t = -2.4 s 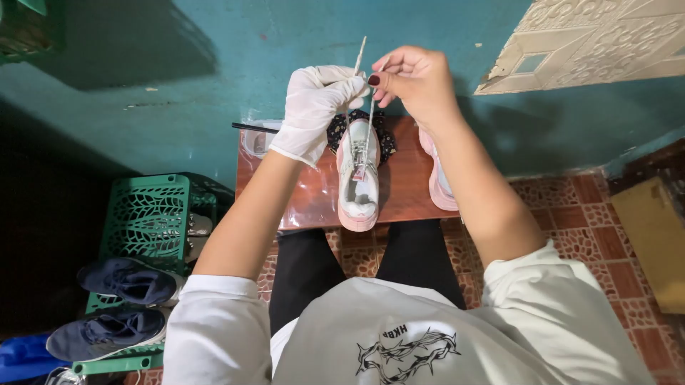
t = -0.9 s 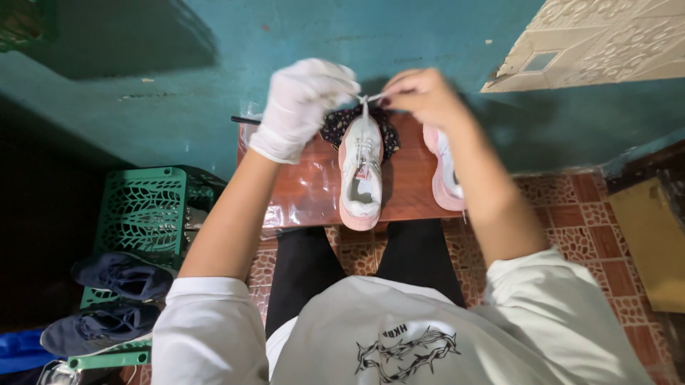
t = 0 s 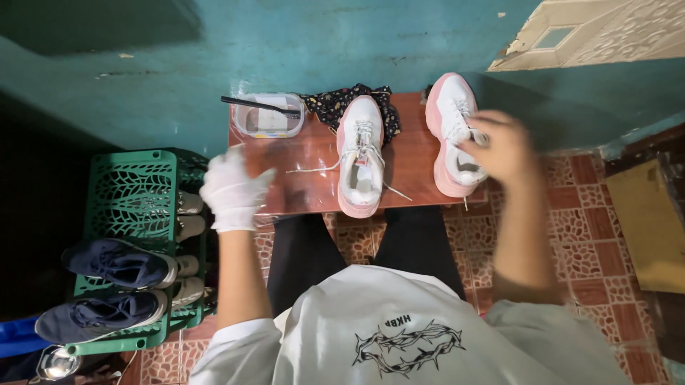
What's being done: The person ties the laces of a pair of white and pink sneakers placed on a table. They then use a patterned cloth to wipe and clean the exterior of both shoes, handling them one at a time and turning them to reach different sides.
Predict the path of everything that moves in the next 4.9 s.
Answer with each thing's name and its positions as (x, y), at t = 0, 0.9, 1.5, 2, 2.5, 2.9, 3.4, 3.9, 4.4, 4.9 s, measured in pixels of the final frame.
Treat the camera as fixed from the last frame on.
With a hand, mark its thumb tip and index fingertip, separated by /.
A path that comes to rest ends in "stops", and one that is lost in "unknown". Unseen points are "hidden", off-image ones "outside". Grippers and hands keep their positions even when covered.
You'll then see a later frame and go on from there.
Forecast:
left hand: (277, 176)/(243, 159) (345, 158)/(336, 158) (357, 128)/(353, 130) (360, 135)/(361, 124) (369, 142)/(373, 138) (371, 143)/(371, 138) (364, 128)/(363, 132) (365, 131)/(365, 131) (367, 133)/(371, 129) (362, 131)/(367, 126)
right hand: (465, 142)/(465, 122) (388, 159)/(390, 161) (370, 141)/(366, 137) (365, 140)/(366, 129) (360, 146)/(362, 124) (362, 147)/(369, 135) (362, 153)/(366, 144) (364, 151)/(366, 142) (374, 141)/(381, 126) (375, 130)/(373, 123)

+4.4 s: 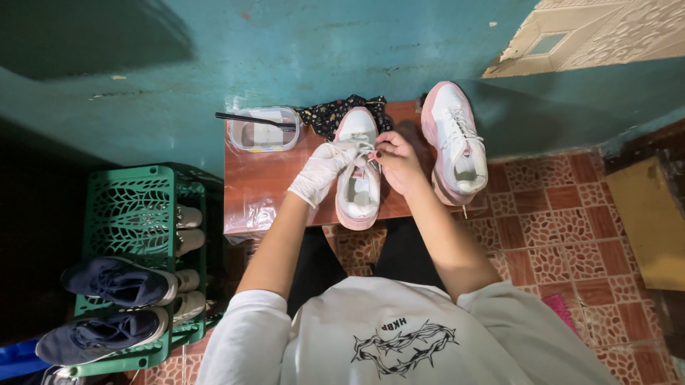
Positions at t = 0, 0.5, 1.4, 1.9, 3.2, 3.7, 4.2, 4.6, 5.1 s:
white and pink sneaker: (358, 168) (357, 166) (356, 166) (358, 166) (359, 166) (358, 165) (357, 166) (358, 165) (333, 164)
left hand: (364, 147)/(368, 143) (359, 145)/(364, 140) (358, 148)/(364, 147) (364, 157)/(365, 159) (354, 185)/(352, 185) (360, 188)/(357, 187) (359, 188)/(346, 168) (343, 176)/(336, 154) (317, 179)/(307, 153)
right hand: (372, 153)/(378, 138) (372, 143)/(370, 136) (365, 145)/(378, 127) (367, 148)/(368, 133) (372, 129)/(377, 122) (364, 131)/(365, 125) (372, 139)/(369, 124) (474, 149)/(493, 118) (483, 155)/(484, 140)

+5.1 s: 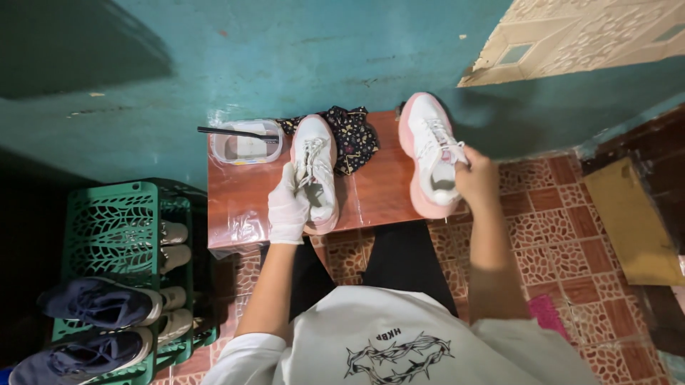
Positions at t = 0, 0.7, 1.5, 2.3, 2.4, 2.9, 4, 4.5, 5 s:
white and pink sneaker: (432, 155) (373, 165) stops
left hand: (299, 190)/(288, 165) (370, 181)/(363, 159) (373, 185)/(358, 149) (362, 149)/(367, 155) (369, 171)/(365, 150) (369, 186)/(367, 156) (363, 163)/(366, 165) (362, 164)/(364, 165) (363, 158)/(367, 153)
right hand: (459, 161)/(460, 146) (398, 169)/(401, 165) (401, 126)/(397, 129) (402, 158)/(394, 143) (387, 190)/(373, 157) (394, 162)/(392, 154) (372, 167)/(372, 164) (368, 169)/(369, 166) (383, 181)/(385, 145)

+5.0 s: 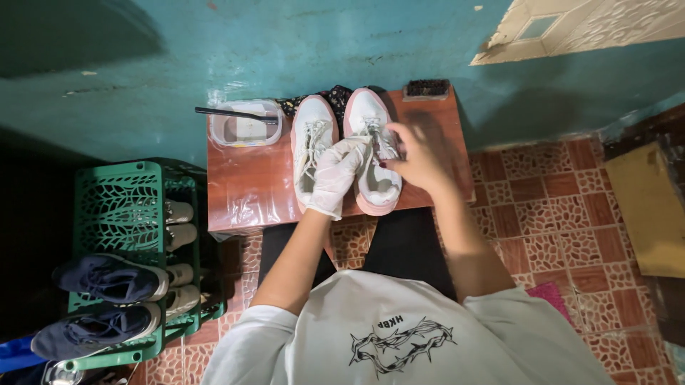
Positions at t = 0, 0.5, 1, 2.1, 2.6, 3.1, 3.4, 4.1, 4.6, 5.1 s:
left hand: (364, 141)/(369, 136) (356, 114)/(361, 112) (393, 154)/(401, 150) (374, 109)/(371, 106) (395, 141)/(403, 129) (392, 126)/(389, 104) (380, 118)/(385, 121) (298, 164)/(294, 153) (360, 163)/(353, 153) (357, 153)/(361, 151)
right hand: (385, 165)/(389, 127) (435, 131)/(428, 125) (418, 133)/(396, 114) (387, 127)/(386, 133) (400, 116)/(396, 122) (388, 123)/(382, 126) (385, 123)/(382, 125) (443, 161)/(445, 150) (390, 152)/(385, 149) (405, 145)/(400, 144)

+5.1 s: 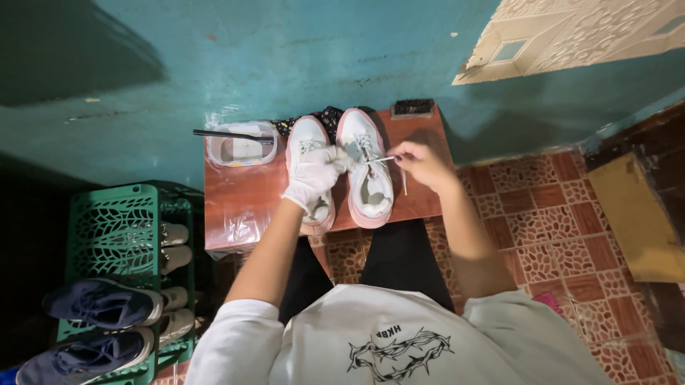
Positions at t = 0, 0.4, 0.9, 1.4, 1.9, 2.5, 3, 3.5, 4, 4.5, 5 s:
left hand: (351, 168)/(354, 166) (366, 147)/(367, 144) (368, 148)/(364, 141) (382, 160)/(378, 151) (377, 155)/(382, 151) (370, 152)/(368, 160) (377, 160)/(369, 150) (364, 176)/(357, 166) (321, 195)/(286, 168) (334, 194)/(320, 198) (338, 184)/(326, 180)
right hand: (396, 159)/(392, 158) (378, 147)/(376, 140) (368, 160)/(371, 136) (368, 161)/(373, 148) (377, 160)/(373, 132) (374, 158)/(372, 148) (374, 151)/(373, 130) (374, 139)/(382, 121) (375, 197)/(392, 165) (371, 192)/(383, 167) (406, 170)/(405, 162)

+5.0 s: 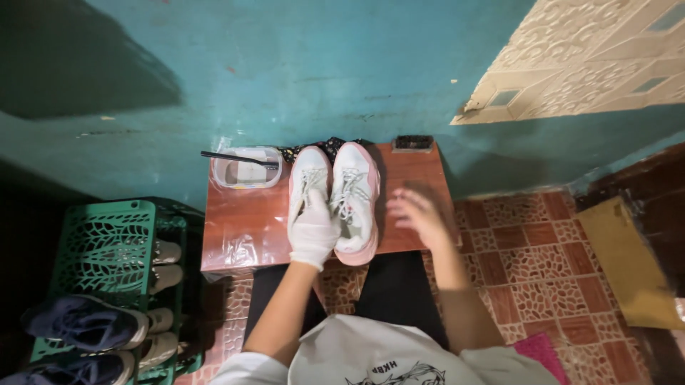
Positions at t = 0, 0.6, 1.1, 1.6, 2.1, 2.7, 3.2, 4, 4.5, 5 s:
white and pink sneaker: (309, 198) (255, 224) (314, 188) (314, 192) (312, 190) (303, 192) (309, 192) (303, 193) (306, 193) (310, 190)
white and pink sneaker: (355, 202) (302, 225) (361, 190) (358, 193) (358, 193) (351, 190) (355, 192) (352, 205) (353, 195) (356, 190)
black floral cloth: (329, 148) (341, 176) (479, 197) (401, 179) (392, 191) (386, 195) (388, 199) (335, 153) (343, 162) (424, 162)
left hand: (333, 208)/(322, 203) (276, 248)/(249, 231) (339, 205)/(330, 180) (323, 213)/(290, 188) (340, 230)/(289, 194) (365, 235)/(355, 209) (360, 226)/(351, 221) (358, 226)/(348, 203) (357, 226)/(348, 206) (357, 226)/(352, 211)
right hand: (398, 198)/(397, 191) (351, 183)/(356, 169) (472, 190)/(499, 180) (381, 215)/(380, 181) (409, 195)/(410, 176) (397, 185)/(398, 180) (394, 188)/(400, 180) (349, 193)/(346, 186) (352, 179)/(344, 167) (460, 142)/(441, 141)

